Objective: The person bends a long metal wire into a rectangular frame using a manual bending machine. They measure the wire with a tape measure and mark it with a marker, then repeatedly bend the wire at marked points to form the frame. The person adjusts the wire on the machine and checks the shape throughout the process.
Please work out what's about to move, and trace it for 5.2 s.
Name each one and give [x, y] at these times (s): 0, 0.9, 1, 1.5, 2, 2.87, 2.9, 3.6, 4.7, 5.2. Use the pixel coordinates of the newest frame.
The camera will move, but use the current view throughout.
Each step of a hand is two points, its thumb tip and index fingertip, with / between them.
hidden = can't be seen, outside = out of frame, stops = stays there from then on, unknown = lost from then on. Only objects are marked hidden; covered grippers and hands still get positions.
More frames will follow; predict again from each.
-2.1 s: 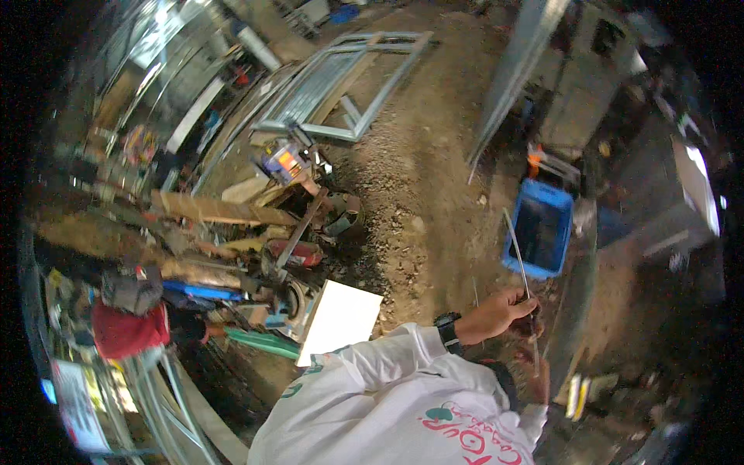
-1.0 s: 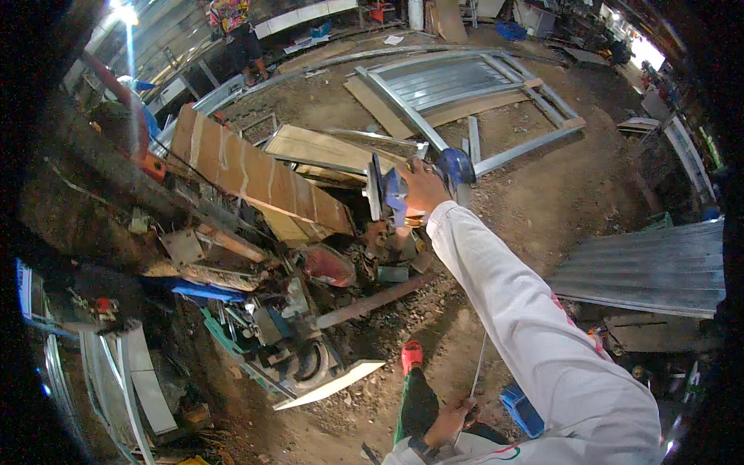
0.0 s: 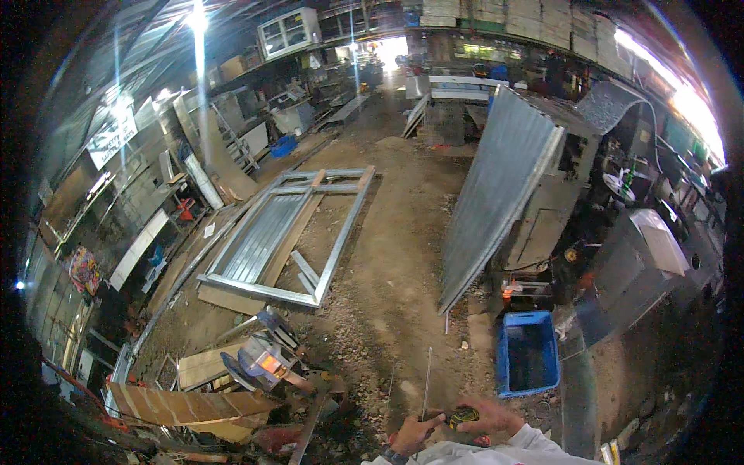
rectangular metal wire frame: [425, 393] [483, 370] [494, 369] [456, 360] [461, 379] [457, 389] [458, 390] [483, 377] [488, 384] [489, 385]
black and yellow tape measure: [465, 417] [542, 428] [540, 431] [517, 401] [511, 411] [512, 425] [513, 426] [514, 423] [510, 428] [516, 429]
left hand: [442, 418]/[441, 416] [485, 368]/[493, 376] [480, 369]/[493, 378] [456, 356]/[470, 359] [456, 368]/[459, 374] [437, 361]/[455, 358] [436, 360]/[455, 357] [445, 339]/[460, 340] [438, 339]/[453, 341] [437, 346]/[450, 347]
right hand: [457, 430]/[457, 411] [541, 432]/[541, 418] [540, 429]/[539, 414] [508, 406]/[513, 388] [499, 415]/[504, 399] [502, 431]/[509, 414] [503, 432]/[510, 414] [506, 428]/[516, 407] [499, 435]/[511, 412] [505, 436]/[516, 414]

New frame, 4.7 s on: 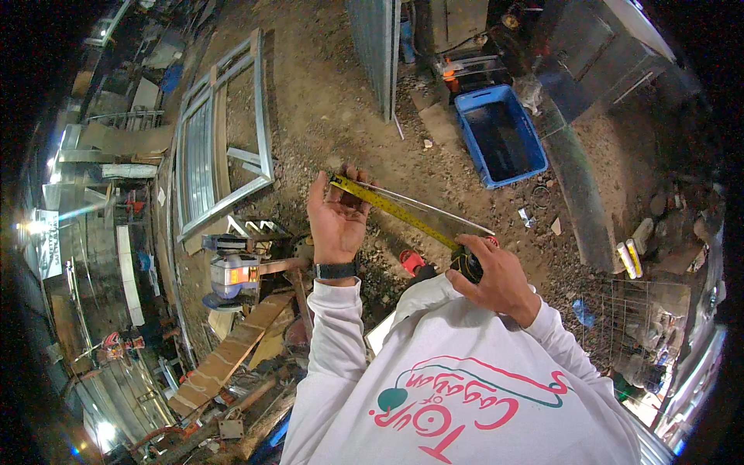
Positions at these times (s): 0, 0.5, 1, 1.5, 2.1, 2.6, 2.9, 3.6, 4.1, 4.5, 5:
rectangular metal wire frame: [418, 203] [421, 204] [421, 200] [422, 206] [429, 204] [427, 207] [428, 207] [408, 209] [402, 193] [399, 198] [399, 202]
black and yellow tape measure: [467, 263] [475, 264] [525, 245] [548, 247] [552, 252] [551, 248] [552, 246] [554, 206] [552, 196] [550, 196] [546, 198]
left hand: [320, 176]/[343, 168] [327, 183]/[346, 175] [312, 181]/[331, 174] [298, 178]/[314, 168] [283, 181]/[299, 166] [282, 189]/[294, 172] [279, 186]/[293, 171] [279, 170]/[288, 154] [272, 157]/[284, 141] [272, 155]/[286, 139] [273, 161]/[288, 148]
right hand: [453, 276]/[463, 238] [461, 277]/[469, 239] [522, 263]/[517, 229] [545, 262]/[539, 229] [547, 265]/[540, 234] [546, 264]/[539, 235] [546, 261]/[538, 231] [545, 228]/[551, 183] [544, 215]/[549, 169] [542, 215]/[547, 171] unknown

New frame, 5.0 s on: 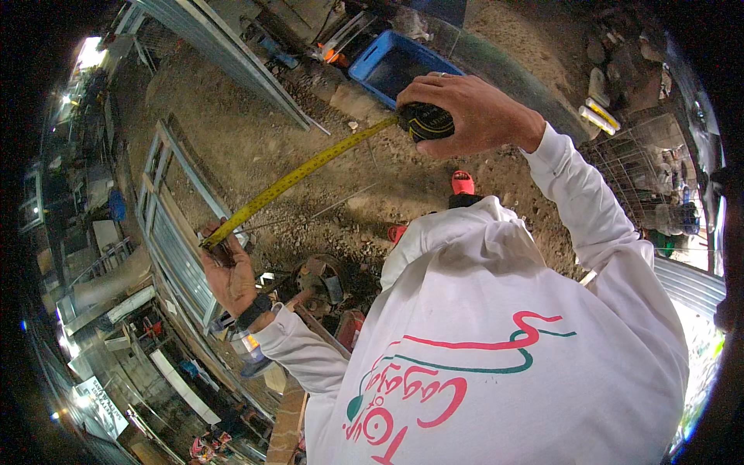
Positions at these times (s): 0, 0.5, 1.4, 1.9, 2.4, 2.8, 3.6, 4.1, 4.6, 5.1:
rectangular metal wire frame: [300, 217] [301, 223] [306, 276] [253, 221] [378, 115] [505, 67] [535, 46] stops
black and yellow tape measure: [427, 121] [426, 126] [452, 177] [418, 146] [501, 113] [567, 86] [551, 79] [568, 93] [562, 93] [560, 88]
left hand: [201, 244]/[204, 227] [206, 249]/[208, 232] [252, 246]/[253, 230] [152, 374]/[169, 381] [229, 227]/[244, 228] [403, 76]/[409, 87] [532, 68]/[530, 73] [499, 47]/[496, 47] [491, 46]/[496, 42] [491, 42]/[491, 42]

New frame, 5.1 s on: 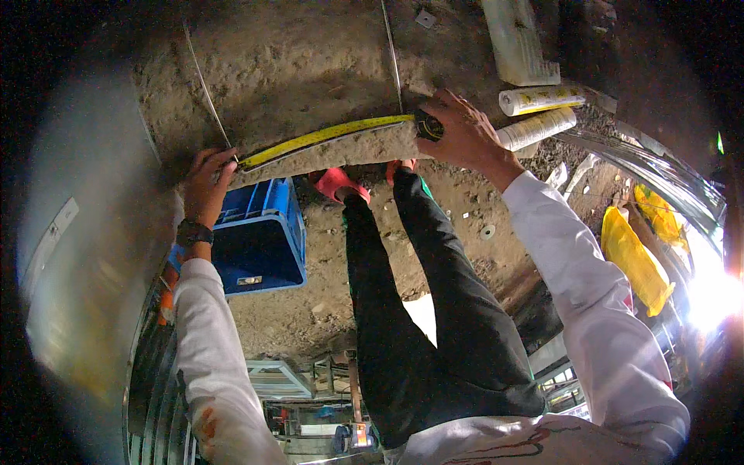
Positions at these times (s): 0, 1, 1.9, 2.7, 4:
rectangular metal wire frame: [300, 52] [300, 52] [278, 17] [287, 56] [276, 55]
black and yellow tape measure: [428, 126] [427, 124] [492, 102] outside outside
left hand: [230, 166]/[230, 153] [232, 166]/[232, 156] [235, 146]/[221, 135] [194, 11]/[177, 11] outside
right hand: [423, 139]/[423, 101] [419, 141]/[420, 100] [480, 119]/[485, 83] outside outside

